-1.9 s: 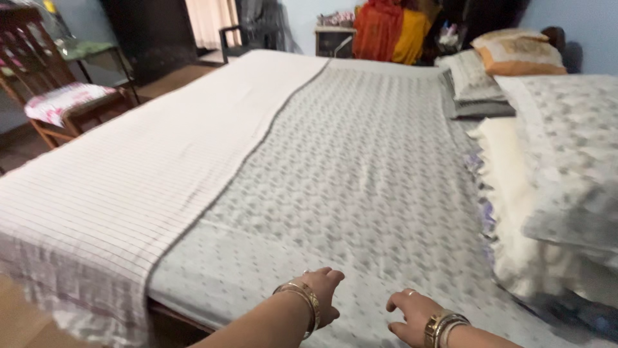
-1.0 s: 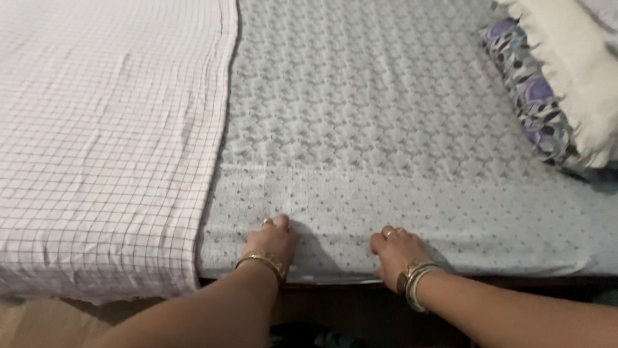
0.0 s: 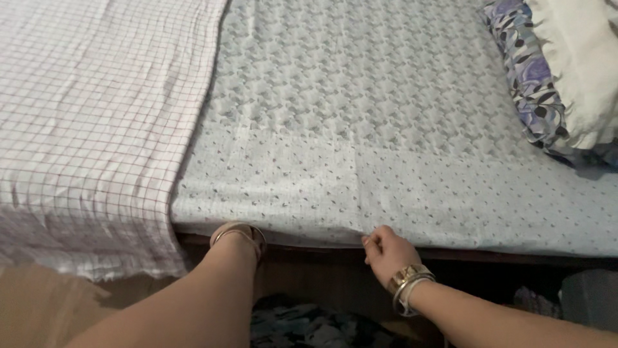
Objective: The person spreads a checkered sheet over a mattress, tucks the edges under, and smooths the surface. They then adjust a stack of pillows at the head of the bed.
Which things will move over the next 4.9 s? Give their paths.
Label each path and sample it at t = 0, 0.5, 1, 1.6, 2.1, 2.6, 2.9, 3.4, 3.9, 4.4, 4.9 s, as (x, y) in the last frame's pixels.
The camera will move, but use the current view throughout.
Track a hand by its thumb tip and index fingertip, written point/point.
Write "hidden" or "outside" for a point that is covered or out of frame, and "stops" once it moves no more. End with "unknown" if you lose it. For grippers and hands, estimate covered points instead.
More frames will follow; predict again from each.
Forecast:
grey patterned bedsheet: (362, 116) (371, 116) (362, 120) (360, 117) (365, 116) (368, 126) (375, 128) (371, 134) (375, 131) (370, 126) (373, 115)
left hand: (247, 219)/(236, 227) (245, 220)/(238, 227) (249, 221)/(246, 228) (251, 220)/(250, 227) (244, 222)/(245, 230) (253, 235)/(256, 245) (265, 244)/(248, 249) (242, 235)/(195, 246) (258, 207)/(263, 205) (251, 203)/(256, 199) (206, 181)/(211, 171)
right hand: (366, 240)/(372, 247) (412, 245)/(398, 233) (393, 234)/(386, 232) (392, 232)/(387, 245) (392, 236)/(385, 247) (383, 263)/(385, 278) (382, 266)/(389, 282) (392, 219)/(422, 191) (387, 234)/(390, 226) (381, 240)/(384, 241) (311, 211)/(308, 191)

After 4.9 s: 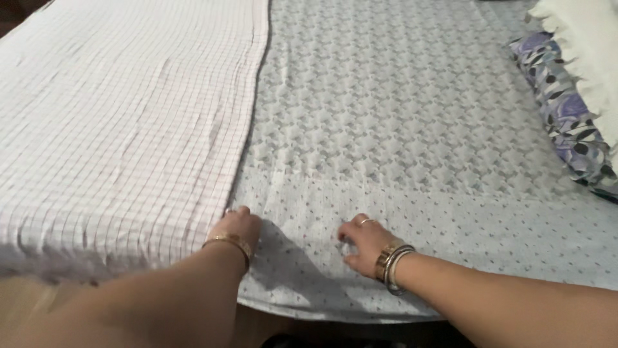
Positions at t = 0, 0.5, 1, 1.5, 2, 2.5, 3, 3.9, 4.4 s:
grey patterned bedsheet: (391, 150) (395, 149) (391, 151) (398, 152) (394, 134) (380, 91) (380, 91) (380, 91) (395, 74)
left hand: (246, 238)/(249, 226) (246, 256)/(248, 251) (250, 250)/(258, 235) (239, 254)/(247, 238) (240, 265)/(254, 249) (258, 261)/(262, 238) (402, 222)/(395, 202) (434, 131)/(411, 118) (393, 94)/(370, 85)
right hand: (348, 261)/(343, 240) (321, 265)/(322, 249) (321, 269)/(320, 245) (321, 264)/(322, 254) (329, 273)/(328, 272) (366, 268)/(356, 247) (481, 254)/(473, 235) (485, 150)/(477, 142) (427, 102)/(424, 91)

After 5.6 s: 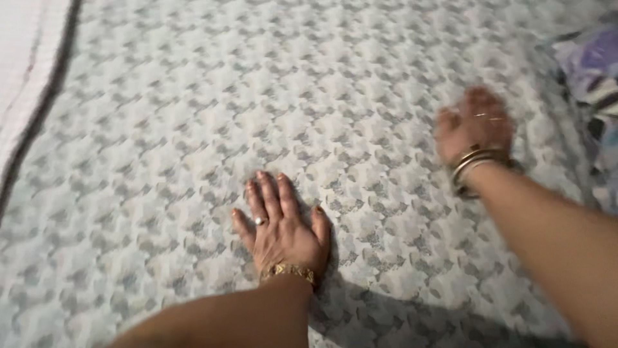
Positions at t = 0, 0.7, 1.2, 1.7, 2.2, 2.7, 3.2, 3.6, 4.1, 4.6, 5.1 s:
grey patterned bedsheet: (309, 145) (305, 151) (279, 203) (303, 259) (298, 275) (346, 288) (448, 324) (448, 296) (409, 267) (407, 278) (391, 285)
left hand: (315, 205)/(277, 168) (304, 201)/(261, 166) (442, 338)/(416, 270) outside outside outside outside outside outside outside outside
right hand: (445, 108)/(475, 82) (514, 132)/(574, 123) (526, 265)/(552, 259) outside outside outside outside outside outside outside outside

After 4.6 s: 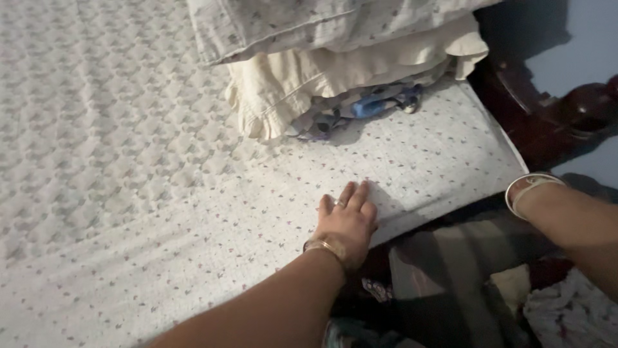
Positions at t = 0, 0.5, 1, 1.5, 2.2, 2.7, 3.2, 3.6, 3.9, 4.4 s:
grey patterned bedsheet: (130, 145) (112, 144) (87, 139) (58, 108) (58, 108) (58, 108) (135, 135) (123, 160) (138, 151) (99, 155)
left hand: (359, 235)/(370, 207) (273, 273)/(293, 208) (234, 314)/(237, 295) outside/(67, 326) outside outside outside outside outside outside
right hand: (474, 162)/(489, 161) (390, 195)/(405, 151) (307, 272)/(302, 268) (168, 322)/(174, 299) outside/(10, 316) outside outside outside outside outside

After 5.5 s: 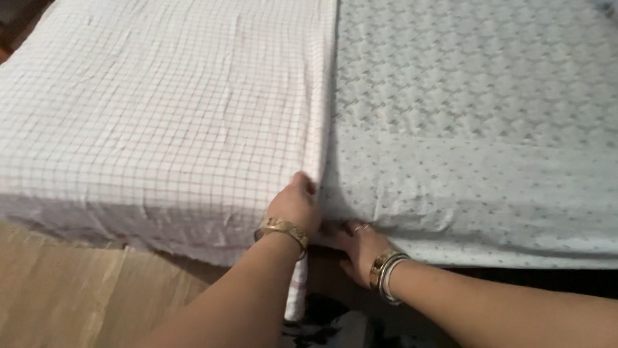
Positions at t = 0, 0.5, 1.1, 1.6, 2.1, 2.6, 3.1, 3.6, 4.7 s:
grey patterned bedsheet: (464, 116) (485, 111) (485, 114) (487, 116) (438, 124) (440, 113) (461, 102) (465, 115) (448, 97)
pink and white checkered sheet: (179, 111) (199, 102) (205, 100) (193, 97) (188, 110) (191, 110) (188, 89) (189, 102) (205, 94)
left hand: (307, 197)/(306, 188) (352, 235)/(342, 231) (329, 216)/(290, 212) (268, 187)/(274, 191) (270, 197)/(266, 188) (292, 223)/(287, 221) (324, 200)/(326, 222) (300, 177)/(309, 187) (351, 203)/(352, 227)
right hand: (345, 262)/(329, 229) (395, 219)/(382, 225) (381, 233)/(380, 235) (370, 249)/(367, 241) (331, 252)/(311, 230) (330, 264)/(321, 262) (406, 210)/(398, 221) (423, 189)/(405, 203) (489, 225)/(468, 256)

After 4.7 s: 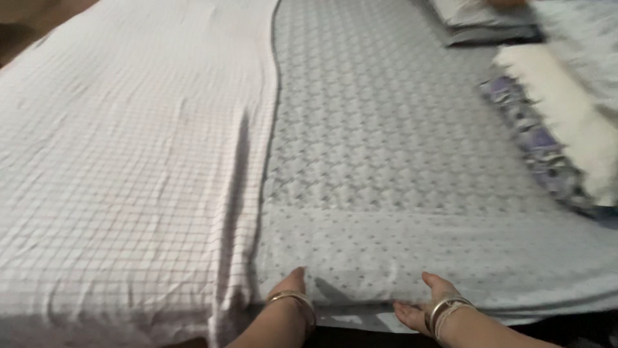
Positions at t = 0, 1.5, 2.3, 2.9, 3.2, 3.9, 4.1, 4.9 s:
grey patterned bedsheet: (386, 150) (429, 170) (416, 155) (400, 141) (396, 150) (417, 153) (411, 150) (480, 157)
left hand: (301, 267)/(304, 292) (359, 242)/(354, 247) (411, 251)/(408, 282) (469, 256)/(474, 269) (494, 275)/(484, 276) (561, 244)/(555, 249) (568, 252)/(564, 256) (572, 267)/(551, 256)
right hand: (431, 277)/(418, 309) (526, 248)/(496, 268) (569, 286)/(546, 302) (613, 293)/(594, 295) outside/(606, 297) outside outside outside

